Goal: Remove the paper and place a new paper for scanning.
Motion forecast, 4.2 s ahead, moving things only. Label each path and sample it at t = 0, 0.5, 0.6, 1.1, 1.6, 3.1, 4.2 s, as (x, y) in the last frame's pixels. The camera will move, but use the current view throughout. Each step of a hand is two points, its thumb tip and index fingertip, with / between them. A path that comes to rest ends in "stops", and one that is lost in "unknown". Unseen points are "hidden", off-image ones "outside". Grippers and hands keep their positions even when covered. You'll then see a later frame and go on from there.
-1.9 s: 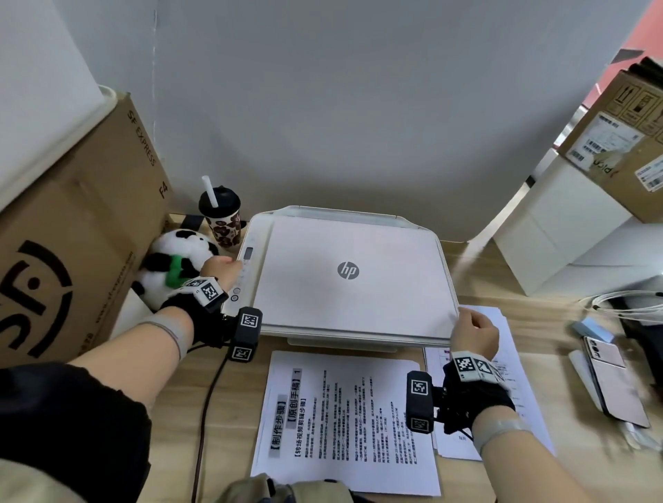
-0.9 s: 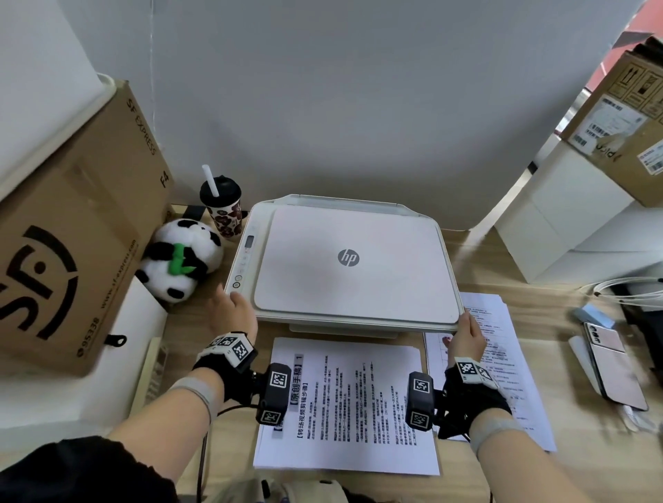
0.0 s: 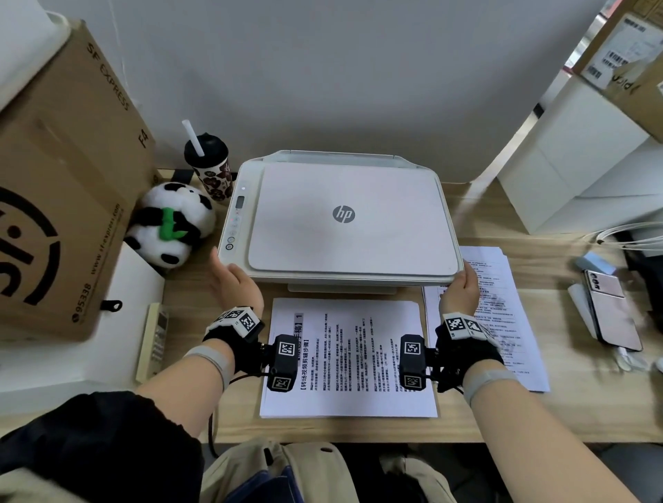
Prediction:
white HP scanner lid: (347, 217) (347, 217) (347, 217) (347, 217) (347, 217) (347, 217) (364, 86)
left hand: (228, 265)/(212, 247) (227, 266)/(211, 249) (227, 266)/(211, 249) (227, 266)/(211, 249) (227, 267)/(211, 249) (237, 257)/(230, 232) (243, 54)/(262, 54)
right hand: (463, 273)/(461, 261) (464, 272)/(460, 260) (464, 272)/(460, 260) (462, 271)/(459, 259) (464, 272)/(461, 260) (465, 272)/(461, 259) (430, 207)/(424, 201)

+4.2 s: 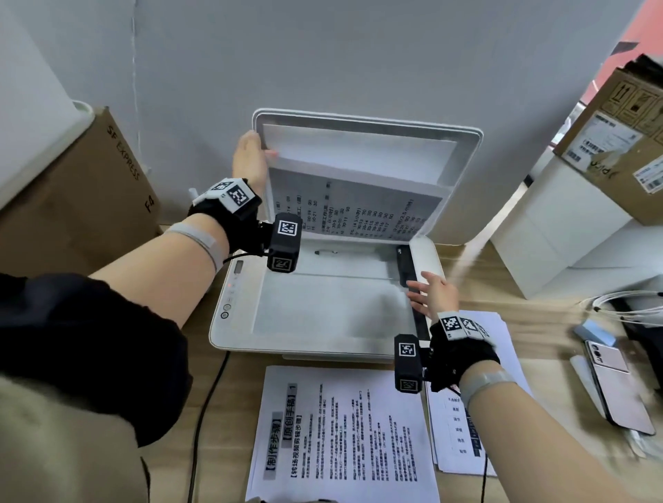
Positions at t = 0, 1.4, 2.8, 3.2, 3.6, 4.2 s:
sheet with gray printed timetable: (354, 203) (407, 269) (503, 435) (500, 478) stops
left hand: (251, 140)/(269, 140) (265, 271)/(285, 280) (267, 388)/(265, 394) (260, 397)/(260, 392) (258, 399)/(260, 392) (275, 396)/(260, 387)
right hand: (427, 278)/(421, 271) (463, 302)/(452, 305) (466, 434)/(461, 433) (431, 415)/(425, 431) (420, 409)/(424, 402) (421, 405)/(426, 409)

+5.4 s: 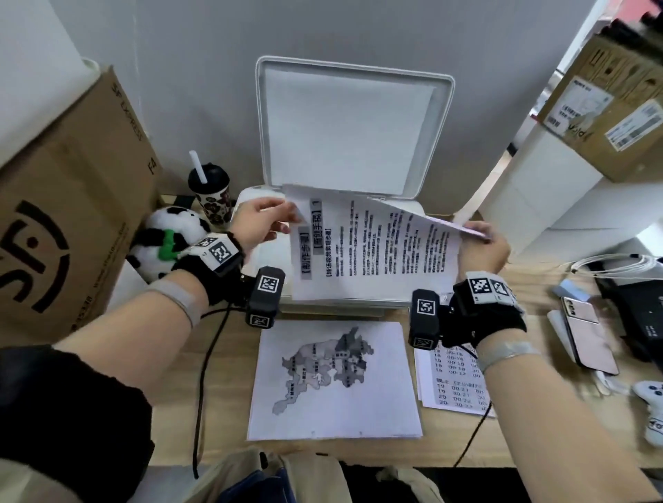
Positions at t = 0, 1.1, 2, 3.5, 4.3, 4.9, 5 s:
white HP scanner lid: (350, 131) (350, 131) (350, 131) (347, 132) (348, 183) (339, 234) (339, 238)
text sheet with bold highlighted headings: (371, 244) (335, 242) (332, 241) (335, 242) (335, 242) hidden hidden
left hand: (291, 200)/(293, 207) (272, 259)/(277, 242) (263, 255)/(278, 241) (281, 152)/(257, 132) (229, 162)/(244, 165) (218, 224)/(229, 228) (225, 233)/(233, 243)
right hand: (463, 236)/(453, 231) (386, 265)/(399, 248) (378, 264)/(394, 243) (439, 251)/(434, 246) (461, 250)/(447, 247) (448, 267)/(442, 279) (453, 270)/(438, 281)

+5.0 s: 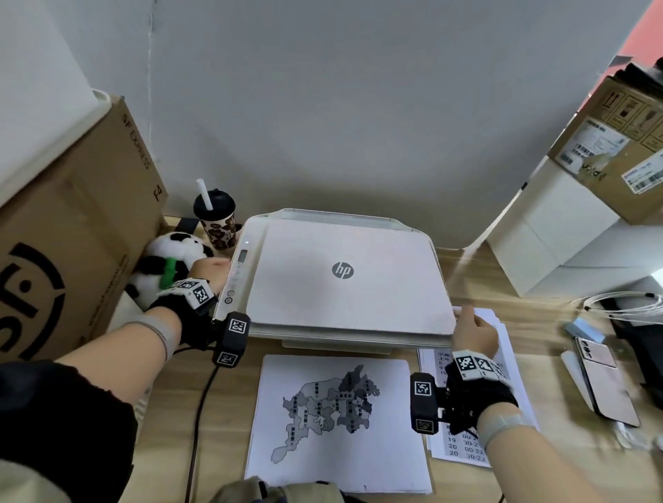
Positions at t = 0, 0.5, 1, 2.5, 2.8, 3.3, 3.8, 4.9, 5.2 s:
left hand: (229, 264)/(236, 275) (237, 271)/(237, 284) (221, 287)/(224, 286) (220, 319)/(213, 302) (220, 319)/(211, 301) (221, 318)/(211, 301) (220, 318)/(211, 300) (243, 305)/(246, 283) (249, 280)/(245, 293)
right hand: (465, 312)/(450, 322) (457, 314)/(450, 311) (461, 336)/(456, 321) (459, 338)/(456, 321) stops

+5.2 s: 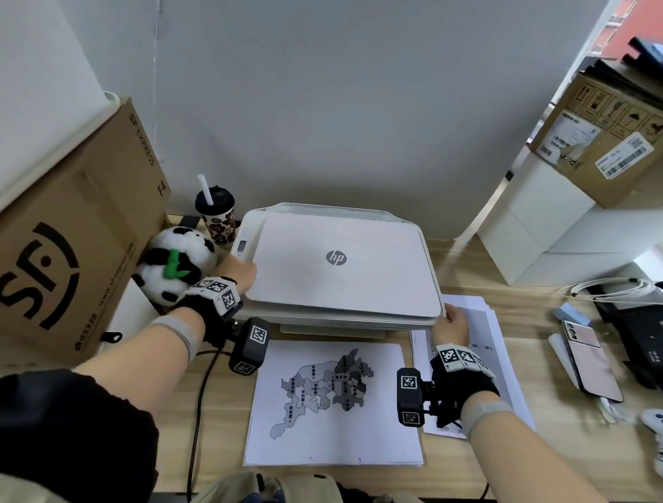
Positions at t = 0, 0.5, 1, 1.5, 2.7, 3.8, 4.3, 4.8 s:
white HP scanner lid: (340, 260) (351, 178) (349, 157) stops
text sheet with bold highlighted headings: hidden (335, 265) (331, 267) (340, 264) (347, 290) (473, 361) (468, 361) (468, 361)
left hand: (247, 266)/(244, 278) (250, 141)/(263, 145) (274, 144)/(281, 139) (257, 227)/(260, 225) (282, 278)/(280, 262) (296, 371)/(295, 376) (270, 362)/(274, 368) (263, 368)/(259, 372)
right hand: (444, 321)/(442, 306) (416, 277)/(415, 271) (384, 280)/(404, 268) (402, 263)/(404, 267) (417, 299)/(425, 291) (467, 414)/(465, 420) (446, 388)/(435, 394) (409, 379)/(402, 386)

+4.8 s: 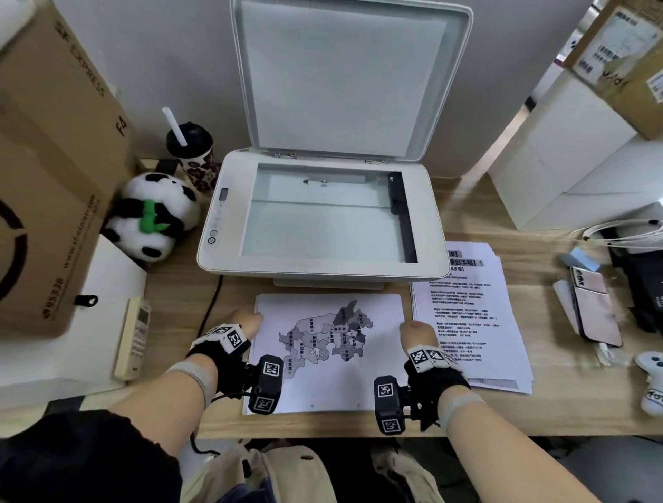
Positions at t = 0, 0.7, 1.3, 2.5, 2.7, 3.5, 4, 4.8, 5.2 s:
sheet with printed map: (328, 351) (335, 349) (348, 347) (344, 179) (332, 216) stops
left hand: (259, 321)/(255, 325) (274, 324)/(257, 329) (263, 325)/(252, 304) (256, 180)/(271, 193) (257, 242)/(262, 221) (281, 232)/(278, 203) (282, 229)/(281, 204) (277, 205)/(274, 190) (252, 110)/(229, 81)
right hand: (408, 329)/(400, 336) (406, 321)/(413, 317) (424, 325)/(421, 322) (453, 194)/(430, 199) (411, 234)/(406, 222) (378, 234)/(391, 216) (378, 229)/(390, 211) (412, 210)/(415, 204) (446, 211)/(440, 202)

